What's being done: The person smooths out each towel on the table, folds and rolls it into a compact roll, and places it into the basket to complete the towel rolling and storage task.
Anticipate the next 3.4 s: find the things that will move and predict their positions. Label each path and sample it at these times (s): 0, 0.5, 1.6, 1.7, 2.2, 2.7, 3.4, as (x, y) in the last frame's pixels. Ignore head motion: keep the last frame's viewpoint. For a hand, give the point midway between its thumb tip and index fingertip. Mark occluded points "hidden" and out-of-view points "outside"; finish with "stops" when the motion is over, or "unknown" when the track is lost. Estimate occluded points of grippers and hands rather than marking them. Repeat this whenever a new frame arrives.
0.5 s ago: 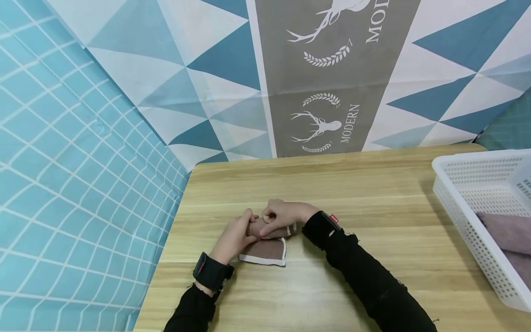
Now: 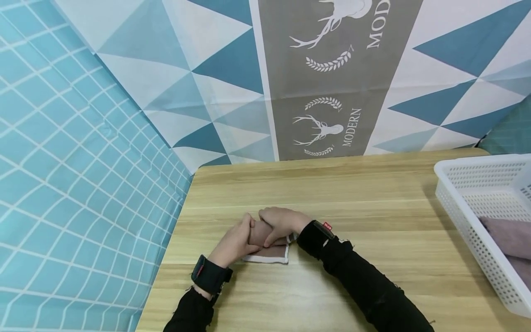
brown towel with white trim: (265, 243) (264, 232) (275, 234) (283, 232) (339, 223) (407, 216) hidden
left hand: (254, 238) (258, 234) (270, 241) (277, 239) (330, 229) (394, 221) unknown
right hand: (259, 237) (259, 235) (279, 242) (286, 240) (337, 230) (405, 224) unknown

